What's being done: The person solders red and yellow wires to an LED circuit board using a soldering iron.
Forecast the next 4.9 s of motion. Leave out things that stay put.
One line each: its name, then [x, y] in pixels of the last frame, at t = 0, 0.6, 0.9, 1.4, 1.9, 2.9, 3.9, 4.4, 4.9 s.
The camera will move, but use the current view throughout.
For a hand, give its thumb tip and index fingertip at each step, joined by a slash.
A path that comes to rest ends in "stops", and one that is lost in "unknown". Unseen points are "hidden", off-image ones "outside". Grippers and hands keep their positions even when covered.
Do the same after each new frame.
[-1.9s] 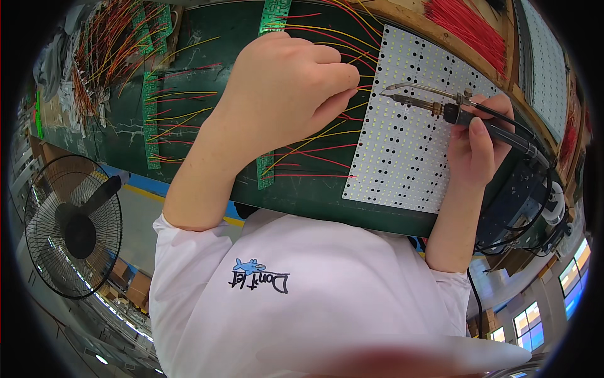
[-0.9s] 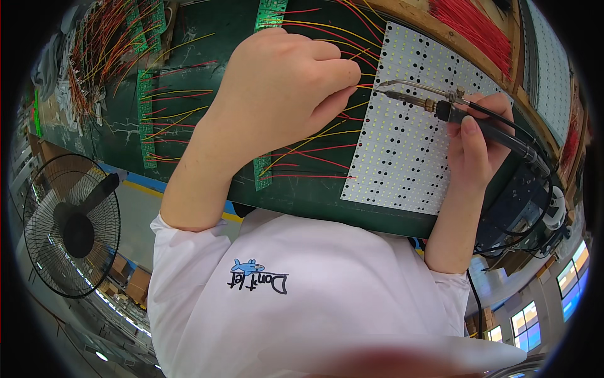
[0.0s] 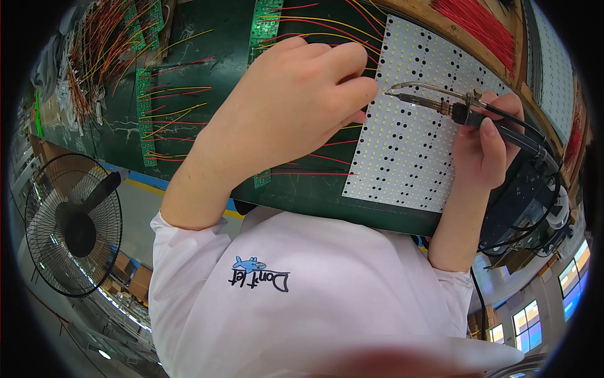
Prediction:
soldering iron with solder feed tube: [463, 114] [462, 117] [458, 116] [449, 114] [461, 115] [457, 107] [460, 107] [469, 101] [477, 93]
bunch of red and yellow wire leads: [357, 98] [360, 93] [360, 93] [362, 93] [365, 88] [366, 88] [363, 90] [323, 74] [323, 76]
left hand: [355, 112]/[357, 100] [354, 90]/[352, 79] [353, 90]/[352, 79] [353, 88]/[352, 80] [353, 88]/[353, 79] [356, 75]/[358, 72] [361, 78]/[366, 72] [259, 58]/[231, 63] [267, 55]/[252, 51]
right hand: [485, 127]/[488, 114] [482, 127]/[491, 114] [478, 127]/[486, 115] [466, 126]/[476, 111] [479, 127]/[487, 112] [476, 117]/[485, 104] [483, 117]/[489, 102] [490, 113]/[494, 94] [501, 105]/[498, 90]

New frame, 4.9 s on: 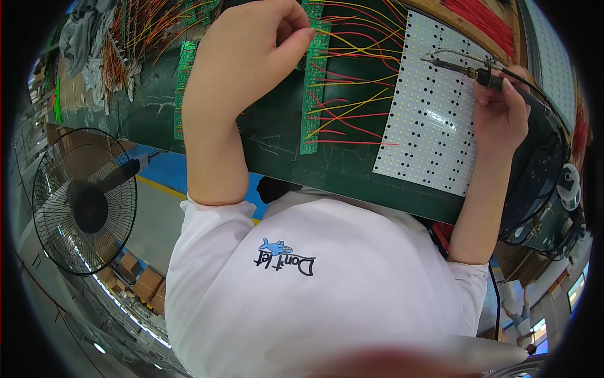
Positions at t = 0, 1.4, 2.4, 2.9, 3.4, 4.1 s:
long green circuit board strip: [315, 62] [321, 78] [314, 55] [309, 53] [302, 52] [304, 47]
bunch of red and yellow wire leads: [359, 57] [363, 63] [361, 56] [360, 54] [354, 55] [350, 48]
left hand: [314, 33]/[299, 30] [320, 41]/[319, 27] [293, 8]/outside [311, 36]/[288, 36] [306, 41]/[305, 32] [319, 39]/[320, 30]

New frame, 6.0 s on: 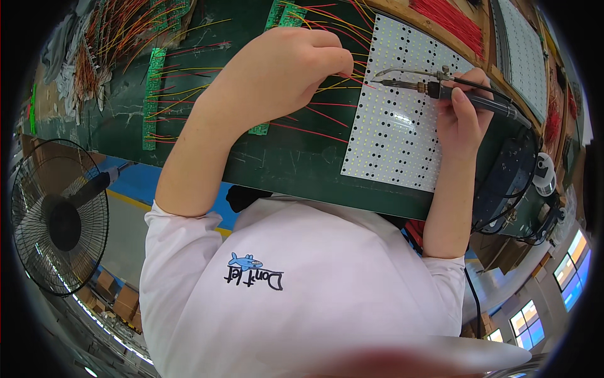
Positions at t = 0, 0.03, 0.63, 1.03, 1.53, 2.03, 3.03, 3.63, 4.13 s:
bunch of red and yellow wire leads: [350, 77] [350, 77] [350, 78] [350, 78] [357, 82] [356, 79] [354, 81] [355, 81] [324, 77]
left hand: [324, 71]/[338, 69] [323, 70]/[337, 68] [322, 71]/[338, 70] [319, 71]/[337, 70] [340, 87]/[337, 80] [343, 82]/[335, 77] [340, 83]/[332, 79] [339, 85]/[331, 81] [286, 71]/[288, 63]
right hand: [451, 87]/[459, 86] [451, 87]/[459, 86] [444, 89]/[451, 83] [443, 89]/[451, 84] [457, 91]/[462, 85] [455, 95]/[459, 89] [444, 95]/[449, 87] [456, 95]/[459, 86] [464, 91]/[464, 84]

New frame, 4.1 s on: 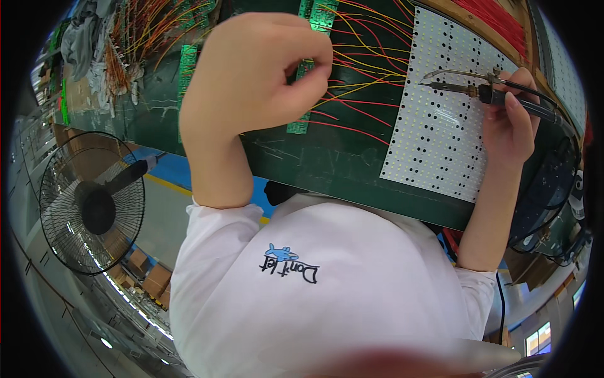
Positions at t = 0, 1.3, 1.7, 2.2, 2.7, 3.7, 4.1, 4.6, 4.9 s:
soldering iron with solder feed tube: [488, 94] [487, 89] [490, 87] [490, 86] [495, 84] [493, 118] [479, 117] stops
bunch of red and yellow wire leads: [363, 76] [349, 87] [349, 88] [359, 64] [377, 84] [392, 98] [394, 95] stops
left hand: [323, 68]/[324, 59] [315, 85]/[320, 76] [314, 79]/[318, 78] [309, 69]/[322, 64] [340, 68]/[357, 69] [376, 89]/[376, 86] [379, 88]/[379, 83] [375, 84]/[378, 81] [376, 83]/[378, 80]
right hand: [510, 97]/[509, 89] [508, 94]/[507, 87] [512, 91]/[508, 81] [516, 92]/[510, 79] [522, 93]/[513, 76] [514, 122]/[514, 116] [497, 123]/[506, 115] [498, 121]/[507, 115] [497, 119]/[504, 111]

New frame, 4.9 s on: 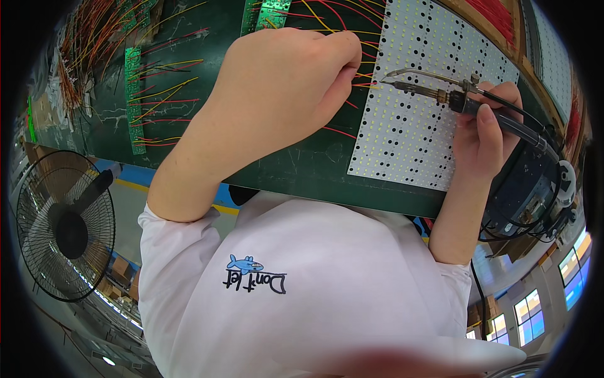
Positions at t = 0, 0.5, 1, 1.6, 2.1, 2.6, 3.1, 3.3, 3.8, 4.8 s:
soldering iron with solder feed tube: [461, 101] [451, 97] [460, 99] [469, 106] [454, 114] [455, 108] [447, 103] [446, 103] [470, 103] [471, 98]
bunch of red and yellow wire leads: [360, 80] [359, 79] [359, 79] [364, 83] [361, 79] [362, 81] [361, 82] [361, 82] [355, 80] [335, 84]
left hand: [339, 70]/[342, 66] [338, 70]/[340, 66] [338, 71]/[340, 67] [335, 102]/[335, 88] [343, 82]/[342, 72] [343, 81]/[342, 71] [342, 82]/[343, 72] [342, 82]/[343, 72] [332, 80]/[341, 70] [297, 81]/[298, 73]
right hand: [481, 109]/[488, 99] [470, 105]/[477, 95] [483, 103]/[487, 94] [495, 115]/[495, 103] [476, 121]/[484, 110] [478, 114]/[483, 103] [467, 112]/[474, 98] [467, 112]/[472, 98] [495, 111]/[494, 101] [496, 106]/[494, 95]

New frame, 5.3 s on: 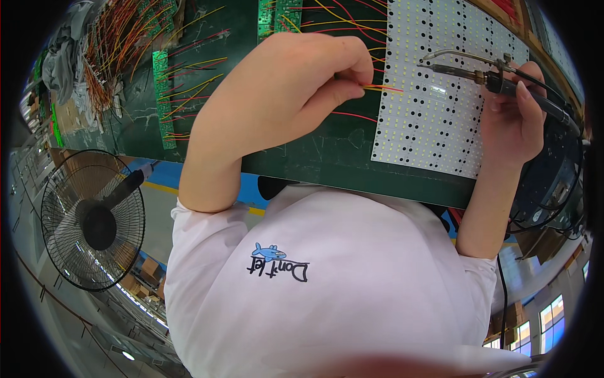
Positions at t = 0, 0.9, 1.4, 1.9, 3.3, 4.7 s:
soldering iron with solder feed tube: [496, 82] [483, 88] [475, 91] [491, 84] [483, 84] [463, 82]
bunch of red and yellow wire leads: [372, 87] [361, 54] [364, 69] [354, 62] [357, 66] [359, 60]
left hand: [349, 86]/[356, 76] [350, 61]/[350, 57] [355, 79]/[354, 68] [350, 49]/[355, 42] [348, 89]/[345, 75] [349, 74]/[350, 63]
right hand: [520, 93]/[514, 77] [504, 90]/[506, 83] [496, 95]/[499, 84] [512, 85]/[510, 69] [506, 78]/[503, 72] [486, 89]/[488, 75]

